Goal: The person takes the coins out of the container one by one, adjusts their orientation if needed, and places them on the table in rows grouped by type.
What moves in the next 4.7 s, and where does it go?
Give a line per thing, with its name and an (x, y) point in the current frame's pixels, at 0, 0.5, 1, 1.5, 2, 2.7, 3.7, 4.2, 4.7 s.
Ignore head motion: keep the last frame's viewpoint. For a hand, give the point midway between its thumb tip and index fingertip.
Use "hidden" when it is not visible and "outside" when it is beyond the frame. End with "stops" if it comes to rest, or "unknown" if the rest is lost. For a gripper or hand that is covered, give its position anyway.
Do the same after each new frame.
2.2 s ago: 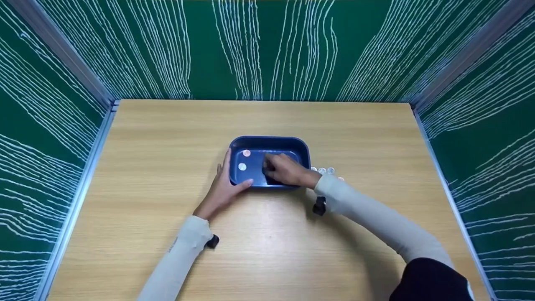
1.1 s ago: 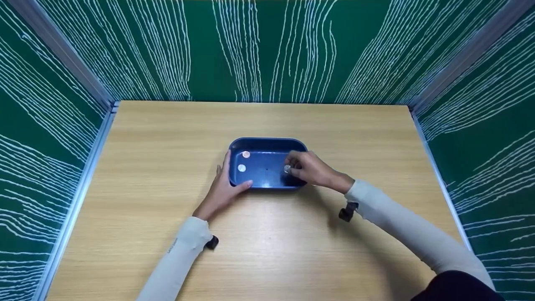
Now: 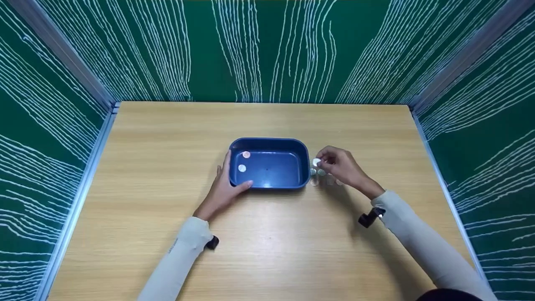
silver coin: (316, 161) (335, 167) (339, 172) (339, 172) (339, 173) hidden hidden (340, 173) (340, 173)
right hand: (328, 160) (347, 166) (352, 170) (352, 171) (351, 171) (327, 159) (288, 155) (270, 162) (258, 165)

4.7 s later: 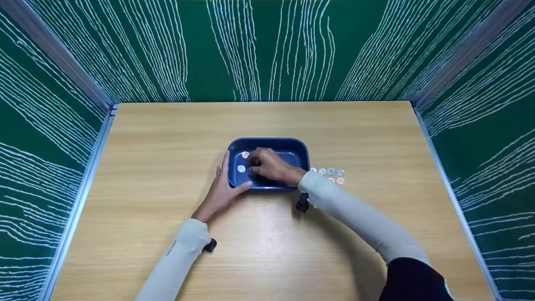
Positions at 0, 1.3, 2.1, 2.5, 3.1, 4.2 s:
silver coin: (241, 168) hidden (260, 163) (271, 162) (292, 159) (342, 166)
right hand: (257, 165) (254, 167) (271, 161) (281, 160) (303, 158) (357, 163)

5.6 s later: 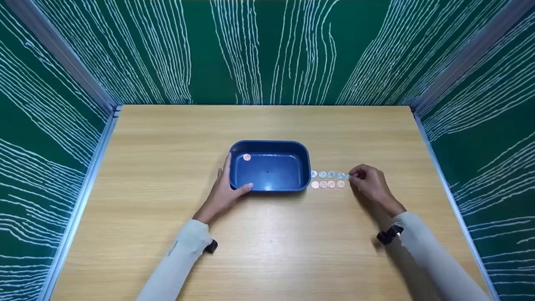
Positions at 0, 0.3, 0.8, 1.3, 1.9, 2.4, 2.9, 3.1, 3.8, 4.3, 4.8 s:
right hand: (361, 174) (361, 171) (341, 161) (315, 153) (299, 151) (285, 152) (274, 156) (272, 157) (261, 159) (260, 161) (261, 165)

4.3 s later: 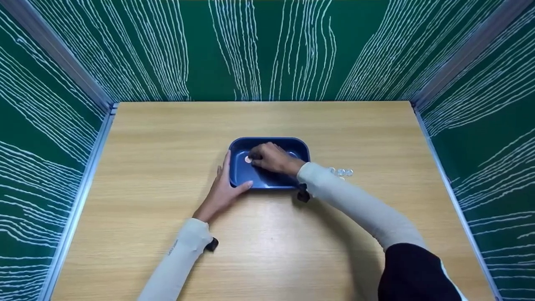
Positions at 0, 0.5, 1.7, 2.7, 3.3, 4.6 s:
copper coin: (248, 159) (249, 163) hidden (325, 166) (348, 176) (350, 181)
right hand: (259, 158) (261, 162) (290, 163) (337, 164) (360, 174) (361, 179)

